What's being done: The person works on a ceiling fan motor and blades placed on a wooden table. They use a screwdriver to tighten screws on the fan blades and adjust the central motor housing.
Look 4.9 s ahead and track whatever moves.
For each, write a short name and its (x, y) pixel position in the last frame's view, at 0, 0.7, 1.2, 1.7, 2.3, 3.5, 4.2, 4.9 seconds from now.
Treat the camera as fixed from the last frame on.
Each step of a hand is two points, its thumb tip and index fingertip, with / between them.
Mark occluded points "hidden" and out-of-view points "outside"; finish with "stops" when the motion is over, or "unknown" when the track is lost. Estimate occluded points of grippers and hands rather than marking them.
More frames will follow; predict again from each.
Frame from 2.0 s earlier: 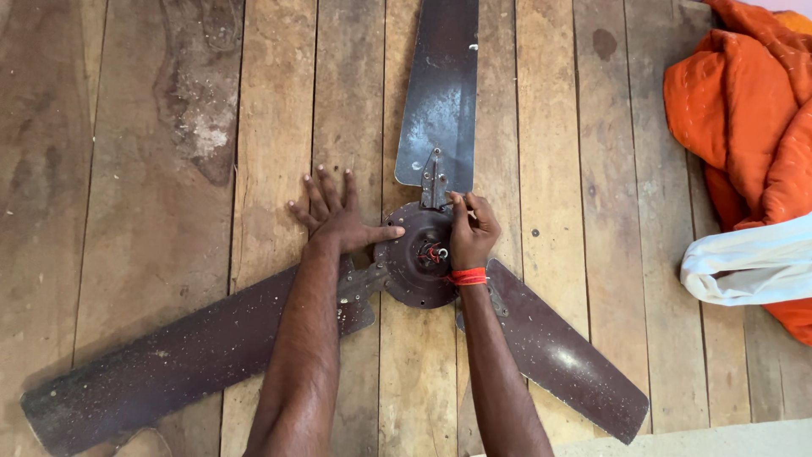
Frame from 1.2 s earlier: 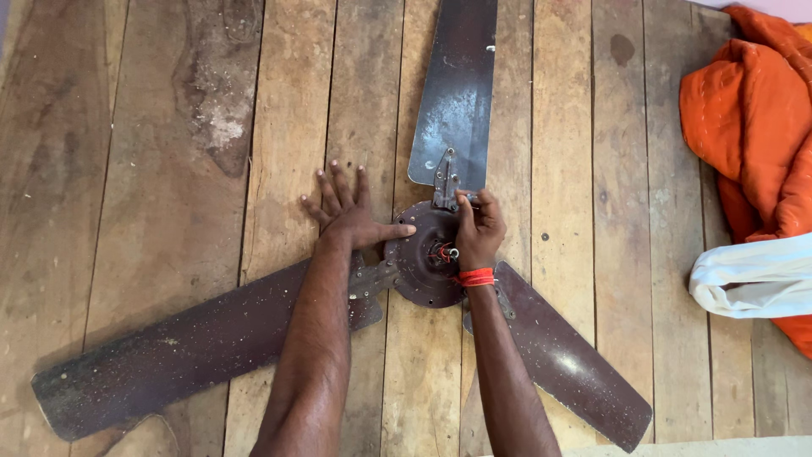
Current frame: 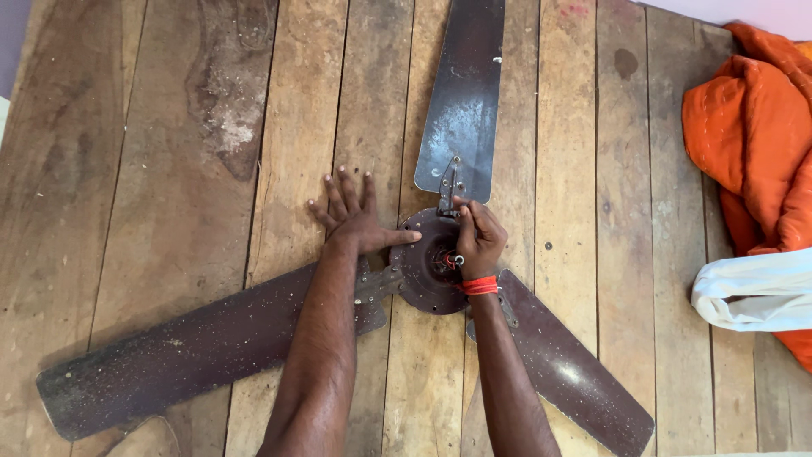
right hand: (464, 207)/(461, 199) (467, 206)/(465, 187) (453, 207)/(461, 198) (455, 206)/(461, 192) (461, 207)/(481, 189) (454, 205)/(471, 185) (450, 206)/(459, 191) (459, 202)/(466, 180)

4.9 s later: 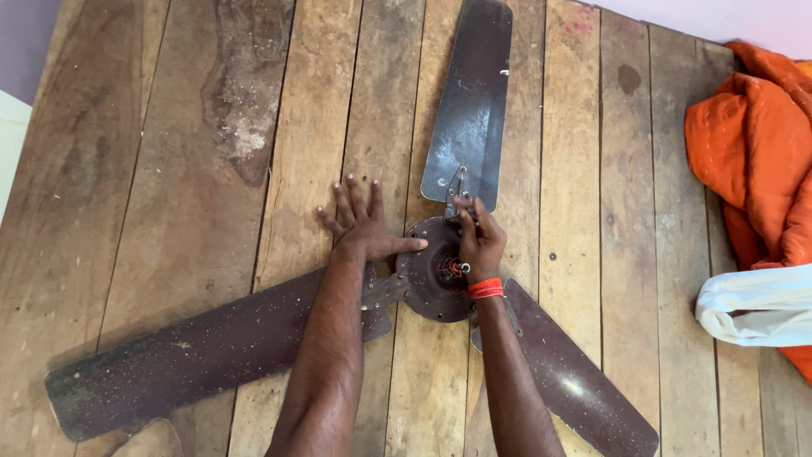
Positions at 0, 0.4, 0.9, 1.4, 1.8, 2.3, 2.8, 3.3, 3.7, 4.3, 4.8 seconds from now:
small screwdriver: (464, 218) (469, 221) (479, 216) (481, 214) (491, 221) (483, 276) (467, 267) (472, 283) (474, 282) (472, 276) (469, 271)
left hand: (424, 247)/(371, 181) (424, 250)/(372, 183) (426, 245)/(371, 182) (426, 248)/(372, 183) (423, 247)/(371, 184) (422, 248)/(373, 183) (433, 353)/(428, 303) (443, 345)/(439, 304) stops
right hand: (465, 213)/(473, 192) (462, 215)/(468, 211) (479, 210)/(485, 211) (483, 204)/(485, 209) (502, 209)/(494, 211) (480, 273)/(482, 265) (462, 268)/(469, 258) (466, 280)/(471, 277) (467, 275)/(473, 275) (464, 272)/(474, 267) (463, 270)/(472, 256)

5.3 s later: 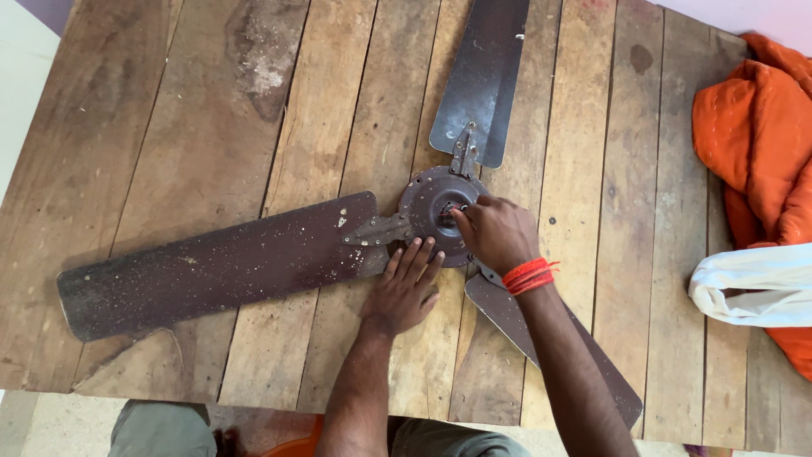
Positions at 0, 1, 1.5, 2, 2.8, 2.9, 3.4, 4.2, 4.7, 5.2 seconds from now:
right hand: (455, 210)/(470, 225) (458, 212)/(457, 206) (462, 220)/(462, 212) (459, 214)/(462, 210) (462, 215)/(459, 206) stops

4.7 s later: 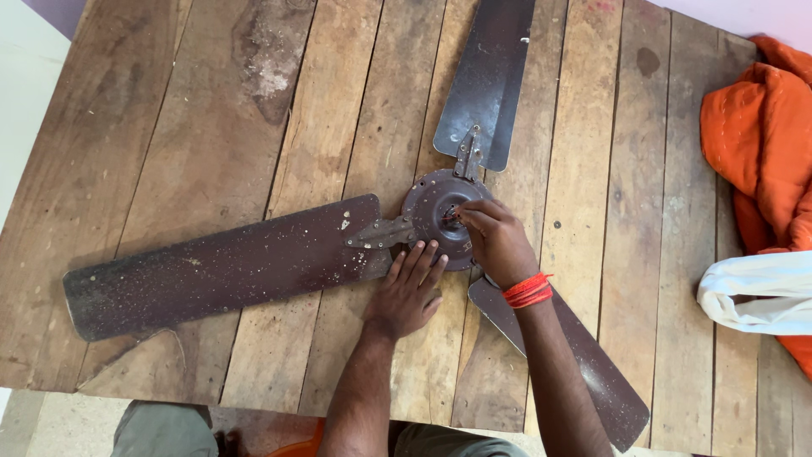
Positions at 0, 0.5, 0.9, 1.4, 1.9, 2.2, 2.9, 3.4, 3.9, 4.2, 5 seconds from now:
small screwdriver: (461, 216) (459, 218) (458, 220) (474, 230) (463, 236) (467, 238) (477, 232) stops
right hand: (467, 222)/(458, 212) (466, 221)/(458, 213) (459, 222)/(459, 218) (469, 228)/(474, 220) (464, 244)/(469, 240) (466, 245)/(474, 239) (472, 228)/(478, 222) (469, 223)/(476, 220) stops

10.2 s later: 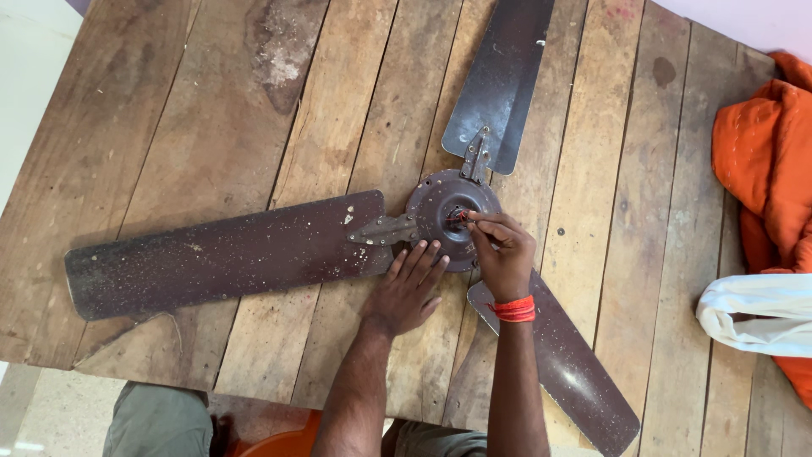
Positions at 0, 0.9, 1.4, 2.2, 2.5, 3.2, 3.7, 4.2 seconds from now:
small screwdriver: (478, 230) (474, 226) (475, 227) (477, 223) (479, 225) (474, 223) (487, 227) (508, 263)
right hand: (472, 225)/(474, 221) (468, 223)/(470, 213) (470, 222)/(470, 216) (469, 215)/(477, 219) (472, 215)/(479, 213) (467, 216)/(473, 211) (493, 224)/(497, 230) (507, 267)/(512, 257)

